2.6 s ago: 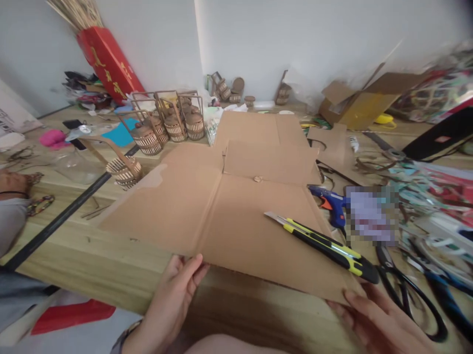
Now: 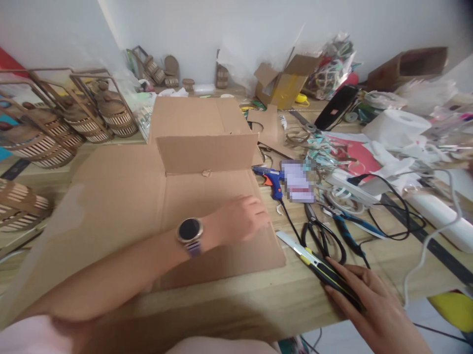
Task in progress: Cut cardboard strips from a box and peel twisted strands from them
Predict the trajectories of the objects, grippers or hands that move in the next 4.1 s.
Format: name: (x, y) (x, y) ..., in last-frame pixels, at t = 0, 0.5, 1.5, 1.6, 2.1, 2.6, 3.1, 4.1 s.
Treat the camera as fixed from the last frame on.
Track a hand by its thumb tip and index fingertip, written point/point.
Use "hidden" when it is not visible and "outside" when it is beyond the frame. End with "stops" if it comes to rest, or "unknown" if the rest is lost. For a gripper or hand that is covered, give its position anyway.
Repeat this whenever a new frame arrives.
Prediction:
yellow and black utility knife: (319, 268) (323, 269) (323, 289) (322, 290) (316, 288) (311, 288) (302, 298) (272, 298)
left hand: (267, 226)/(266, 229) (285, 232)/(271, 223) (288, 222)/(274, 220) (287, 225)/(277, 217) (252, 247)/(262, 224) (253, 246)/(263, 223) (253, 245)/(263, 223) (226, 237)/(236, 216)
right hand: (331, 285)/(324, 259) (335, 282)/(327, 259) (330, 300)/(315, 270) (329, 301)/(313, 269) (315, 296)/(307, 263) (312, 298)/(305, 266) (305, 314)/(305, 281) (278, 313)/(275, 278)

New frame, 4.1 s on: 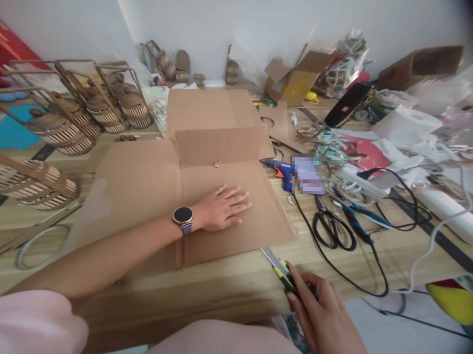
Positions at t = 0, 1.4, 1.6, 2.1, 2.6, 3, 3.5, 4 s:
yellow and black utility knife: (287, 277) (233, 280) (230, 279) (226, 273) (226, 274) (223, 272) (224, 275) (197, 291)
right hand: (291, 292)/(290, 260) (244, 287)/(232, 267) (240, 285)/(228, 264) (236, 278)/(227, 259) (235, 284)/(225, 263) (233, 278)/(223, 257) (231, 286)/(223, 265) (214, 288)/(201, 275)

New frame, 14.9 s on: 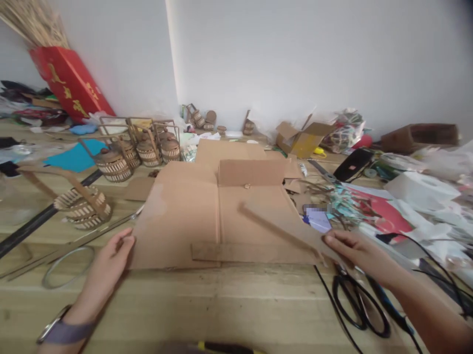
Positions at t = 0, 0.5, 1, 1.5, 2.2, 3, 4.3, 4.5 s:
creased cardboard strip: (251, 254) (251, 254) (220, 259) (195, 270) (224, 277) (225, 273) (224, 269) (223, 270)
plain cardboard strip: (292, 231) (234, 293) (238, 294) (225, 293) (239, 300) stops
left hand: (131, 235)/(133, 233) (198, 316)/(207, 295) (202, 306)/(207, 295) (193, 291)/(195, 287) (199, 309)/(199, 295) (185, 301)/(194, 283) stops
right hand: (320, 238)/(328, 253) (265, 290)/(261, 280) (265, 264)/(258, 247) (260, 293)/(252, 275) (284, 295)/(279, 280) (289, 295)/(281, 282) stops

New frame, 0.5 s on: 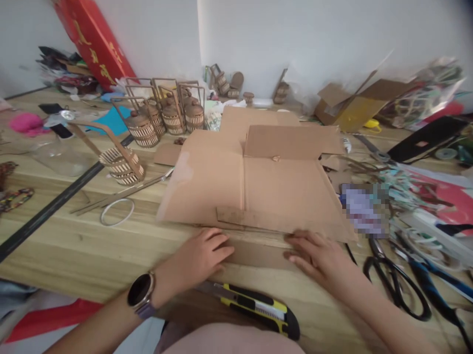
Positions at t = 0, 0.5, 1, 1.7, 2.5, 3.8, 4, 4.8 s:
creased cardboard strip: (255, 219) (254, 219) (247, 231) (263, 246) stops
plain cardboard strip: (257, 253) (261, 254) (252, 249) (263, 259) (262, 257) (264, 259) stops
left hand: (224, 265)/(231, 250) (226, 258)/(230, 251) (222, 243)/(224, 241) (223, 259)/(224, 249) (211, 252)/(219, 239) (211, 248)/(221, 242) (210, 249)/(221, 242) (205, 245)/(229, 248)
right hand: (290, 255)/(285, 247) (290, 234)/(283, 218) (284, 257)/(276, 241) (307, 264)/(303, 250) (312, 265)/(305, 253) stops

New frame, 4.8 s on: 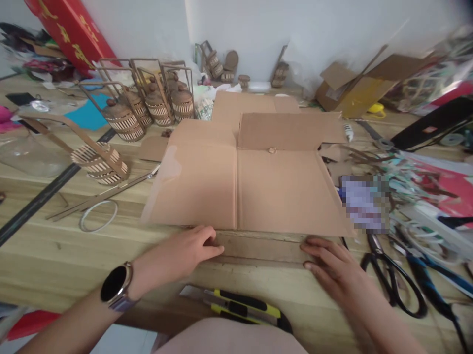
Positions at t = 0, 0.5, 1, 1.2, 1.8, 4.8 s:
flattened cardboard box: (239, 174) (239, 174) (239, 174) (239, 175) (243, 172) (282, 122)
creased cardboard strip: (260, 247) (264, 248) (267, 250) (268, 250) (272, 249) (277, 251)
plain cardboard strip: (260, 262) (267, 263) (269, 263) (272, 262) (279, 262) (287, 264)
left hand: (197, 248)/(222, 249) (240, 243)/(266, 252) (249, 249)/(267, 253) (249, 248)/(266, 252) (240, 246)/(265, 250) (243, 254)/(263, 253)

